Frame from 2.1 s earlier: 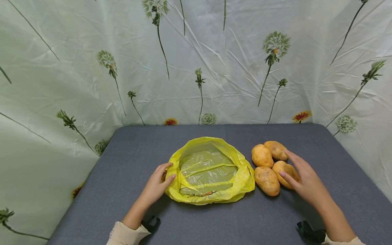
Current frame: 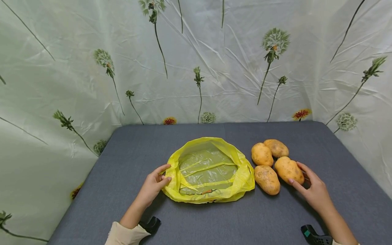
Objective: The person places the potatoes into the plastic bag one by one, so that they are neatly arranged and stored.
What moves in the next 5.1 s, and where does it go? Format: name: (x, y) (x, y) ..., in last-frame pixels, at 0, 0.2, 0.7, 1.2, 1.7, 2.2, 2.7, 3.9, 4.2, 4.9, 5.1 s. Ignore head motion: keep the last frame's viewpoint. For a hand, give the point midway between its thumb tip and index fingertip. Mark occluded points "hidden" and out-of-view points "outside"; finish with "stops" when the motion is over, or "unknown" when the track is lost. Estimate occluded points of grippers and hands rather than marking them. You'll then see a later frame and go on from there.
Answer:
yellow potato: (289, 171) (289, 169) (288, 165) (280, 163) (264, 158) (240, 156) (219, 153) (197, 157) stops
right hand: (293, 172) (293, 171) (292, 167) (284, 167) (269, 162) (242, 158) (220, 154) (195, 155) stops

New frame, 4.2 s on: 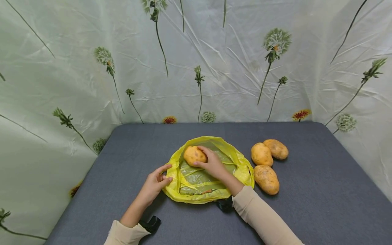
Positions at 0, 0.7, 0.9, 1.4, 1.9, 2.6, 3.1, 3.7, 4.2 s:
right hand: (193, 155) (193, 155) (194, 154) (199, 152) (214, 152) (242, 158) (260, 166) (269, 174) (267, 175)

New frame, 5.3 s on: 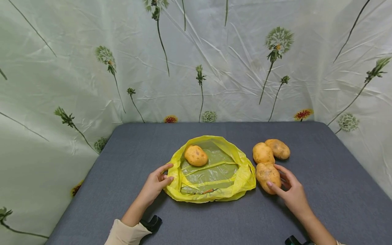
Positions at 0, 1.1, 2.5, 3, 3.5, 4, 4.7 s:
yellow potato: (268, 178) (261, 173) (222, 152) (217, 150) stops
right hand: (271, 175) (264, 172) (221, 151) (214, 148) stops

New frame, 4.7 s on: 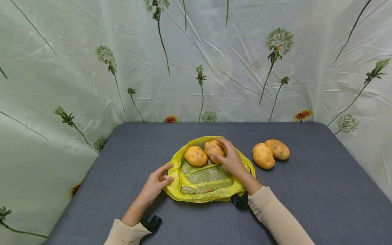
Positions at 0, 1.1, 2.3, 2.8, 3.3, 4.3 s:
yellow potato with dark patch: (277, 150) (277, 150) (277, 150) (277, 150) (277, 149) (281, 142)
right hand: (213, 147) (242, 142) (283, 146) (284, 150) (284, 151) (288, 146)

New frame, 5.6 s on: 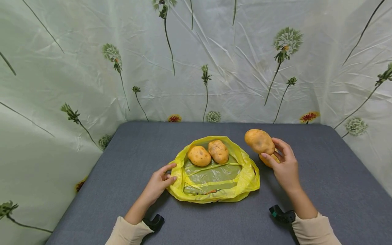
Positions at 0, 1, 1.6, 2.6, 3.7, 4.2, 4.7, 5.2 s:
yellow potato with dark patch: (260, 142) (224, 159) (209, 168) (196, 179) stops
right hand: (268, 148) (231, 164) (214, 170) (198, 178) (209, 167) (225, 160) (243, 158) (263, 156)

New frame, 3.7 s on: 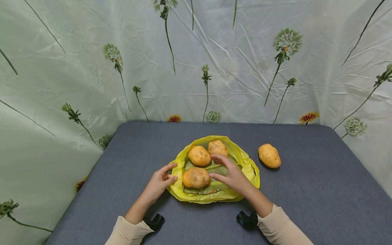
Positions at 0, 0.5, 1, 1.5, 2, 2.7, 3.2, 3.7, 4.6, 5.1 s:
yellow potato: (269, 156) (269, 156) (269, 156) (269, 156) (269, 156) (270, 155) (269, 155) (270, 154) (268, 149) (256, 149)
right hand: (209, 167) (225, 160) (243, 158) (263, 155) (273, 157) (272, 159) (273, 160) (273, 157) (272, 155) (260, 156)

